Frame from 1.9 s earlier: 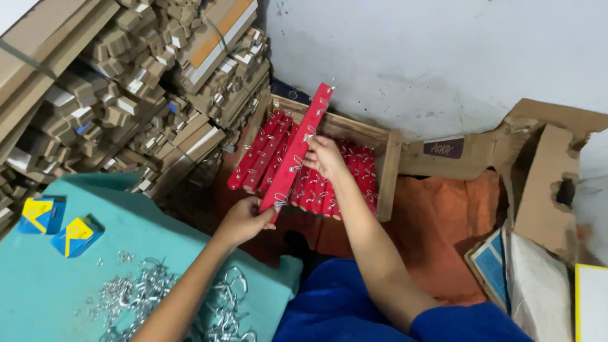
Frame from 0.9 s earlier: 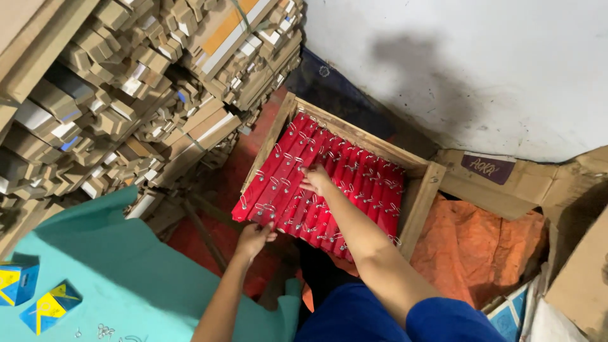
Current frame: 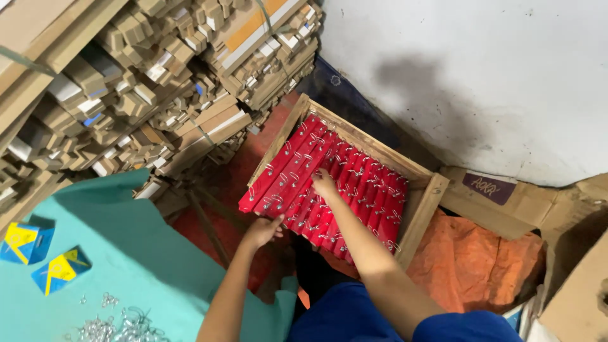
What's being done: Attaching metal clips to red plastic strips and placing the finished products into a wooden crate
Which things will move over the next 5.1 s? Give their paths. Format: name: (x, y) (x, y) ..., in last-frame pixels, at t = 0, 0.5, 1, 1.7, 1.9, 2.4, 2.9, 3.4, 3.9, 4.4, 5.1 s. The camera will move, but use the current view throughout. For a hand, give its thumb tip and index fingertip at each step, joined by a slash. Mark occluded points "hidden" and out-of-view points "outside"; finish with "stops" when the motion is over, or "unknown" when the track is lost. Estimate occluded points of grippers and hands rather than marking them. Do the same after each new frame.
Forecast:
red strip with metal hooks: (304, 176) outside stops
left hand: (284, 216)/(282, 230) (279, 251)/(278, 252) outside outside outside outside outside outside outside outside outside
right hand: (312, 174)/(318, 169) (283, 224)/(274, 212) outside outside outside outside outside outside outside outside outside

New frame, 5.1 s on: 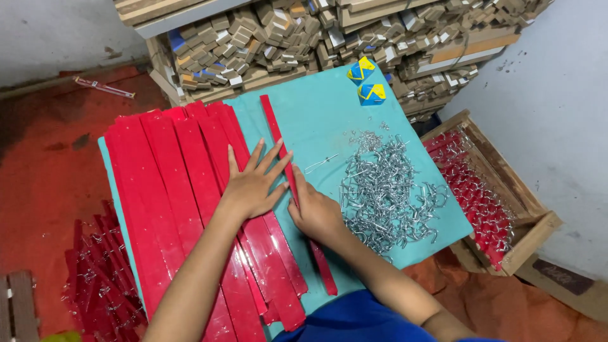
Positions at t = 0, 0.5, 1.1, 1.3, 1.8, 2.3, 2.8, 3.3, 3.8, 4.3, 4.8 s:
small metal clip: hidden hidden hidden hidden (337, 135) (334, 136) (282, 130) (276, 130) (281, 119) (276, 131) (278, 131)
left hand: (286, 185)/(291, 154) (286, 199)/(294, 167) (286, 203)/(294, 169) (285, 204)/(293, 168) (286, 205)/(293, 169) (286, 206)/(293, 168) (284, 207)/(292, 169) (284, 207)/(292, 170) (284, 207)/(293, 166) (284, 202)/(288, 163) (285, 202)/(289, 162)
right hand: (291, 200)/(294, 166) (358, 166)/(358, 148) (363, 142)/(362, 140) (364, 140)/(363, 137) (343, 134)/(339, 132) (339, 136)/(334, 133) (284, 130)/(281, 124) (277, 131)/(274, 125) (281, 118)/(281, 117) (276, 131)/(274, 126) (280, 132)/(279, 127)

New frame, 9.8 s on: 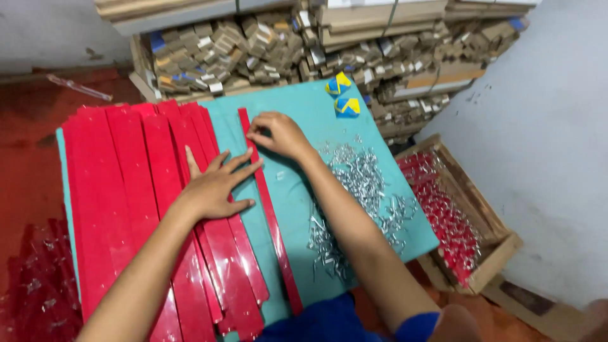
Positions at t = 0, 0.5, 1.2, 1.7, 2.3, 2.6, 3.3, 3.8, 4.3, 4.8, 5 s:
left hand: (251, 205)/(259, 167) (253, 207)/(261, 168) (250, 205)/(260, 165) (251, 207)/(260, 166) (250, 207)/(260, 167) (250, 209)/(260, 168) (251, 209)/(260, 169) (252, 210)/(255, 177) stops

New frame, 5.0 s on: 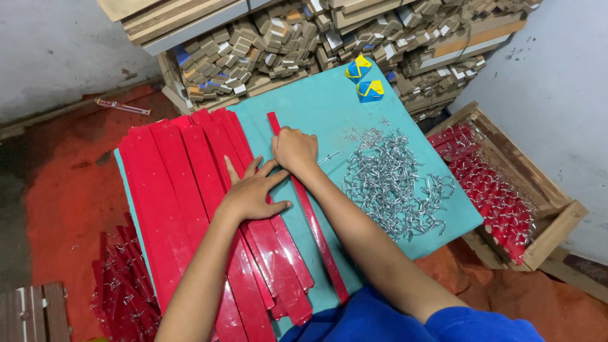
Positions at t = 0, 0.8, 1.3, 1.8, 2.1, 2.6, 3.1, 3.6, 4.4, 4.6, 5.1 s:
left hand: (289, 206)/(288, 175) (290, 207)/(293, 167) (290, 206)/(289, 171) (289, 207)/(288, 172) (290, 207)/(288, 172) (290, 208)/(289, 172) (290, 208)/(288, 175) (290, 209)/(289, 174) (290, 208)/(289, 172) (299, 190)/(284, 140) (297, 175)/(263, 131)
right hand: (277, 138)/(284, 142) (283, 139)/(288, 135) (281, 138)/(285, 133) (283, 140)/(285, 139) (282, 139)/(285, 139) (279, 138)/(285, 139) (280, 137)/(269, 120) (284, 137)/(263, 104) (288, 145)/(287, 100) (291, 129)/(325, 84) (288, 133)/(293, 89)

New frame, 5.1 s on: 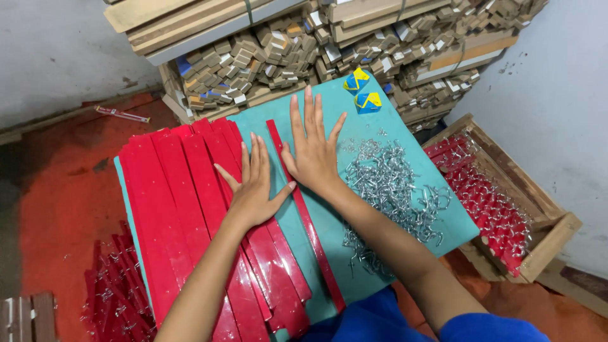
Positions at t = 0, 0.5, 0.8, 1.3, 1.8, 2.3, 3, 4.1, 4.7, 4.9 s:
left hand: (295, 184)/(262, 139) (297, 206)/(294, 168) (303, 204)/(297, 163) (312, 224)/(307, 175) (310, 224)/(305, 178) (310, 225)/(306, 178) stops
right hand: (287, 142)/(293, 99) (335, 161)/(336, 152) (358, 143)/(353, 136) (364, 144)/(357, 141) (363, 140)/(360, 138) (359, 145)/(353, 137) (356, 147)/(355, 139) (352, 144)/(354, 139) (349, 144)/(348, 140) (347, 143)/(345, 139)

